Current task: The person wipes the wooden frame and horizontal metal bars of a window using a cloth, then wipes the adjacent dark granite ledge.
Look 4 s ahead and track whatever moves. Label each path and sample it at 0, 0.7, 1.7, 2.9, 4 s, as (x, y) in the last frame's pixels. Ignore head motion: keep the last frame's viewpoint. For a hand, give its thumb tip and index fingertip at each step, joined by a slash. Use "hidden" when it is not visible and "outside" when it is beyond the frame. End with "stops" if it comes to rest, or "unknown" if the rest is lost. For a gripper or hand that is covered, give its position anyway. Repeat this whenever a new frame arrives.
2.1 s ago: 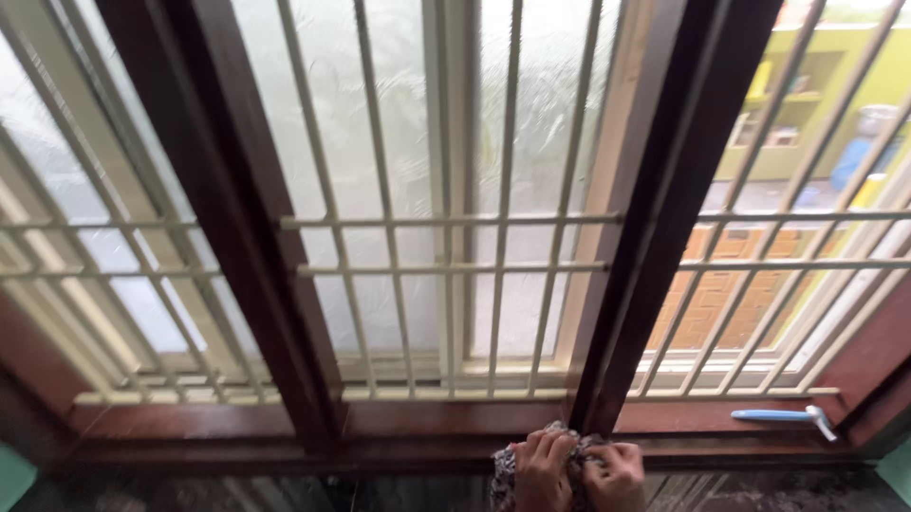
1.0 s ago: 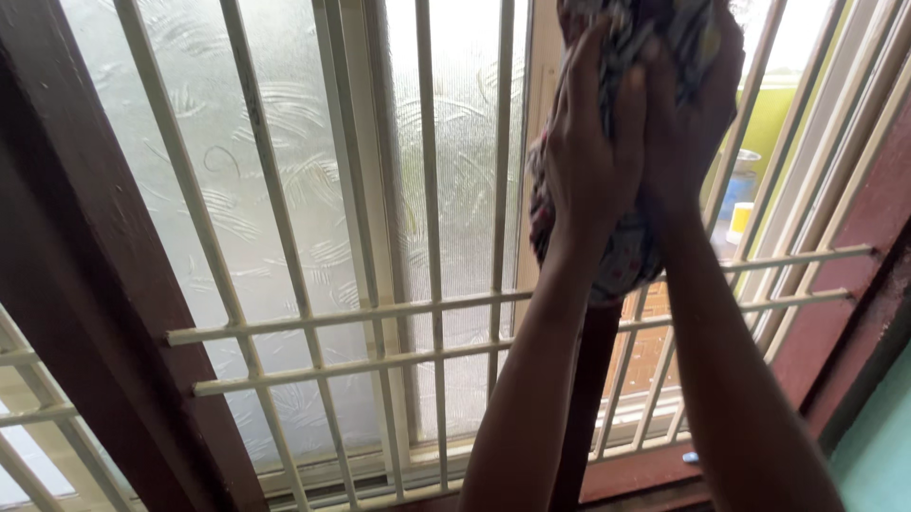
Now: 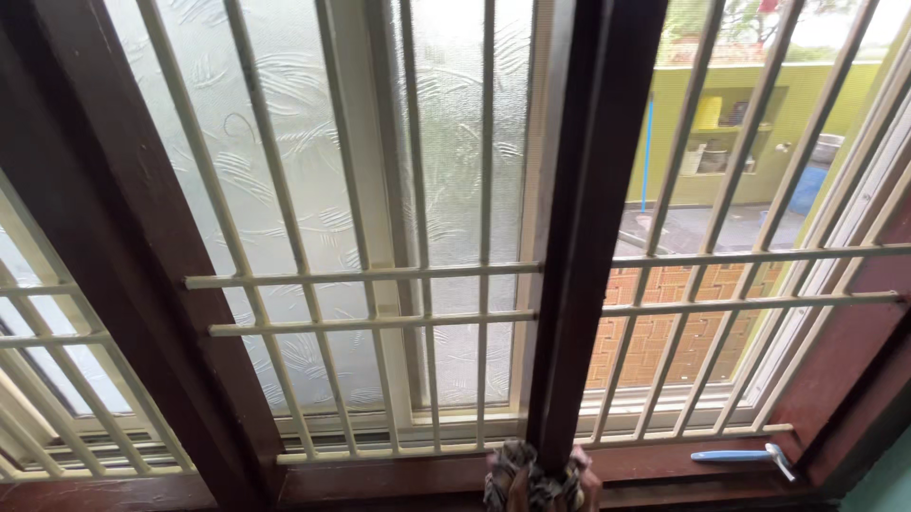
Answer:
patterned cloth: (538, 481) (646, 130) (625, 297) (689, 194) (838, 78)
left hand: (550, 440)/(531, 417) (587, 61)/(534, 27) (709, 170)/(628, 167) (705, 72)/(652, 51) outside
right hand: (523, 429)/(536, 417) (736, 34)/(795, 11) (657, 188)/(689, 176) (722, 88)/(745, 81) outside

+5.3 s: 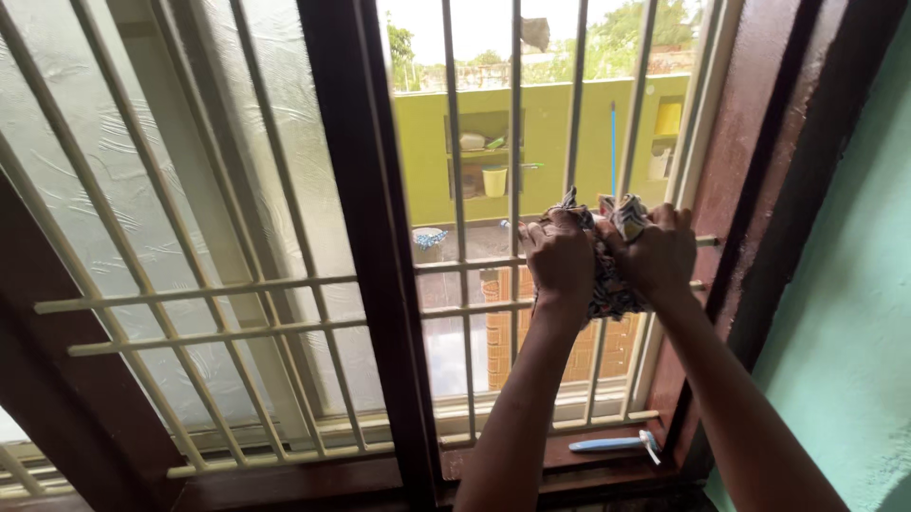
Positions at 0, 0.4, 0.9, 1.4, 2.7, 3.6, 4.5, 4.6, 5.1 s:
patterned cloth: (604, 260) (662, 220) (662, 100) (646, 207) (654, 300) (691, 295) (660, 336) (654, 340) (661, 315)
left hand: (579, 227)/(555, 216) (650, 158)/(628, 143) outside (643, 116)/(611, 122) (646, 243)/(639, 230) (677, 260)/(681, 239) (639, 271)/(636, 252) (642, 282)/(642, 260) (634, 269)/(603, 277)
right hand: (598, 231)/(642, 237) (669, 152)/(708, 151) outside (654, 118)/(695, 130) (647, 227)/(672, 174) (693, 274)/(711, 231) (651, 274)/(659, 251) (659, 291)/(664, 259) (689, 271)/(693, 262)

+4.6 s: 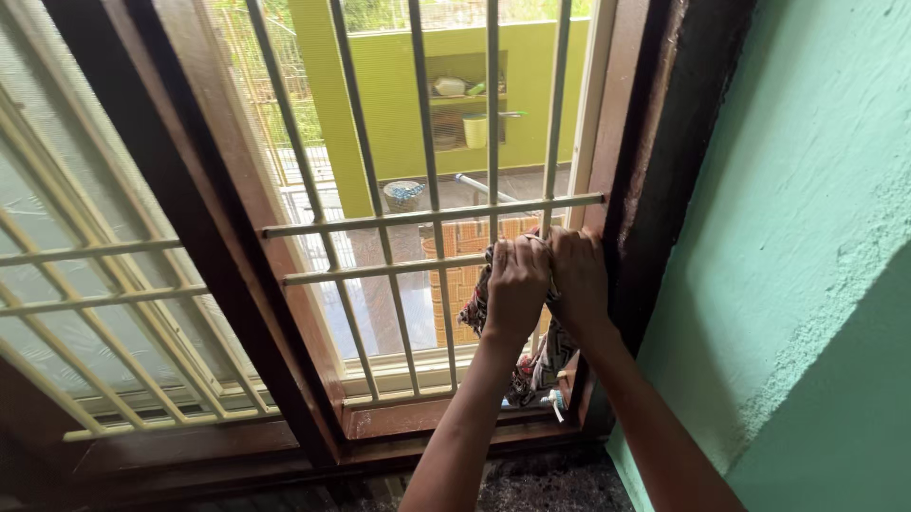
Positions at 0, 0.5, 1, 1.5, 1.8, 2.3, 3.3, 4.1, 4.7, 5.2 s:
patterned cloth: (534, 324) (540, 299) (521, 289) (522, 316) (491, 336) (505, 334) (456, 333) (365, 317) (391, 321) (387, 334)
left hand: (529, 263)/(528, 241) (516, 252)/(491, 258) (500, 219)/(493, 216) (507, 270)/(502, 261) (474, 274)/(466, 246) (486, 271)/(481, 257) (439, 270)/(421, 249) (346, 262)/(316, 259) (356, 242)/(355, 244) (363, 268)/(342, 240)
right hand: (544, 273)/(549, 241) (568, 256)/(574, 246) (526, 213)/(534, 205) (542, 279)/(554, 269) (515, 287)/(522, 254) (511, 268)/(512, 252) (452, 242)/(461, 228) (363, 261)/(406, 233) (391, 225)/(419, 231) (405, 268)/(418, 236)

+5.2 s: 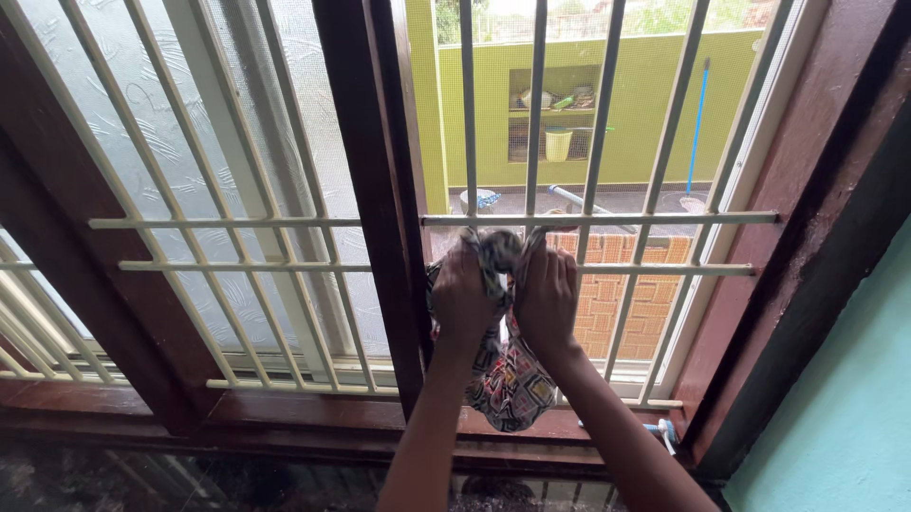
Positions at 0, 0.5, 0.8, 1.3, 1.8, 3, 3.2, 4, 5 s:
patterned cloth: (501, 334) (479, 343) (479, 338) (478, 350) (476, 372) (532, 334) (526, 326) (526, 407) (547, 380)
left hand: (481, 263)/(465, 231) (461, 284)/(461, 260) (458, 280)/(455, 255) (465, 314)/(449, 303) (476, 340)/(465, 331) (533, 292)/(531, 291) (532, 295)/(529, 285) (531, 381)/(521, 374) (551, 352)/(541, 349)
right hand: (526, 267)/(546, 235) (484, 294)/(496, 248) (480, 271)/(491, 263) (482, 303)/(484, 289) (481, 332)/(483, 328) (549, 299)/(570, 286) (547, 304)/(557, 278) (542, 391)/(547, 386) (561, 346)/(575, 334)

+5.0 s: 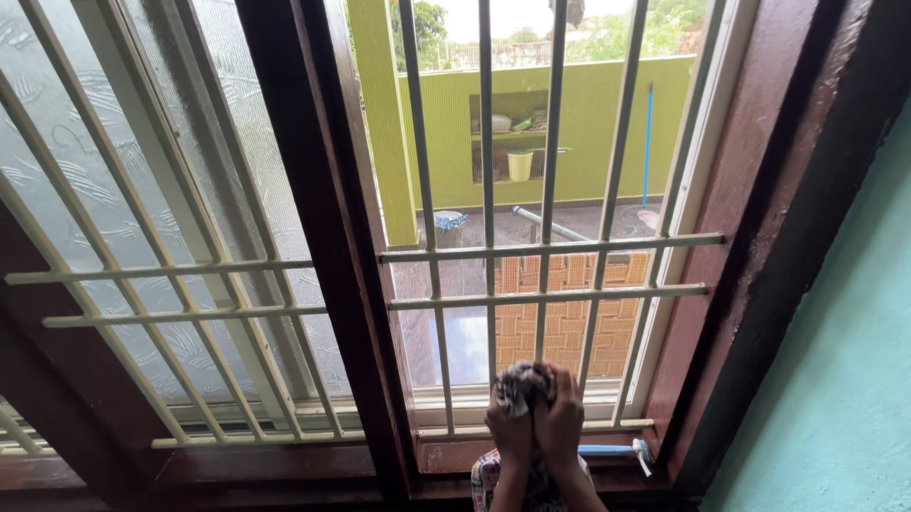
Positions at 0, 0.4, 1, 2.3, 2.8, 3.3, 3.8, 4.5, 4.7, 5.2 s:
patterned cloth: (524, 415) (533, 458) (596, 361) (596, 456) (639, 356) (622, 419) (625, 467) (617, 449) (618, 464) (621, 489)
left hand: (527, 386)/(516, 382) (526, 427)/(517, 423) (593, 316)/(591, 315) (593, 433)/(588, 428) (633, 318)/(633, 307) (630, 393)/(607, 376) (632, 451)/(612, 429) (612, 444)/(598, 419) (603, 439)/(604, 437) (611, 479)/(602, 443)
right hand: (536, 379)/(548, 365) (541, 426)/(554, 408) (620, 325)/(640, 315) (610, 435)/(629, 433) (654, 320)/(671, 300) (639, 400)/(648, 390) (648, 451)/(656, 441) (632, 431)/(626, 404) (626, 423)/(618, 415) (637, 472)/(631, 439)

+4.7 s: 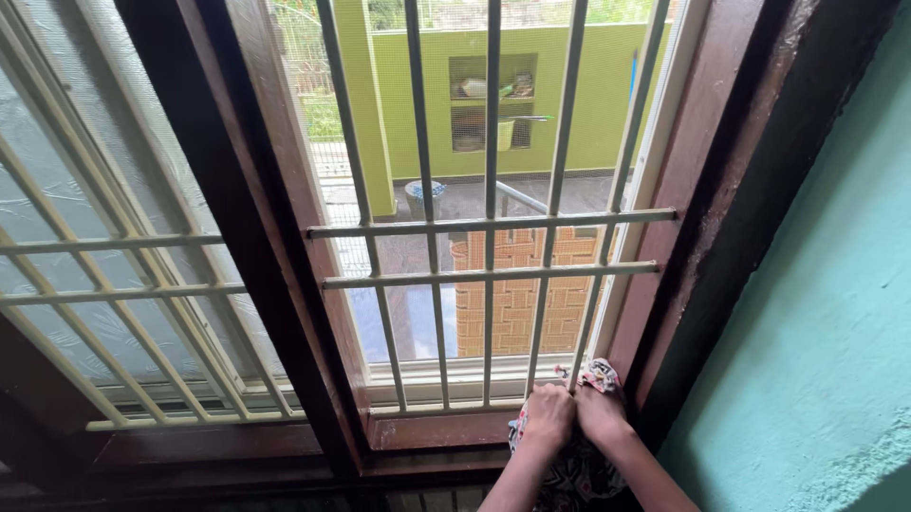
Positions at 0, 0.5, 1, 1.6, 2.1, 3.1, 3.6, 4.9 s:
patterned cloth: (572, 434) (571, 459) (563, 442) (553, 438) (549, 450) (543, 449) (550, 458) (533, 456)
left hand: (559, 411)/(561, 408) (562, 449)/(556, 416) (528, 439)/(514, 402) (523, 418)/(518, 392) (529, 423)/(517, 391) (522, 415)/(517, 387) (525, 413)/(522, 393) (501, 436)/(488, 392)
right hand: (582, 395)/(576, 387) (587, 443)/(584, 412) (557, 440)/(556, 400) (561, 426)/(554, 392) (550, 434)/(571, 390) (558, 442)/(555, 401) (545, 380)/(544, 364) (528, 421)/(526, 386)

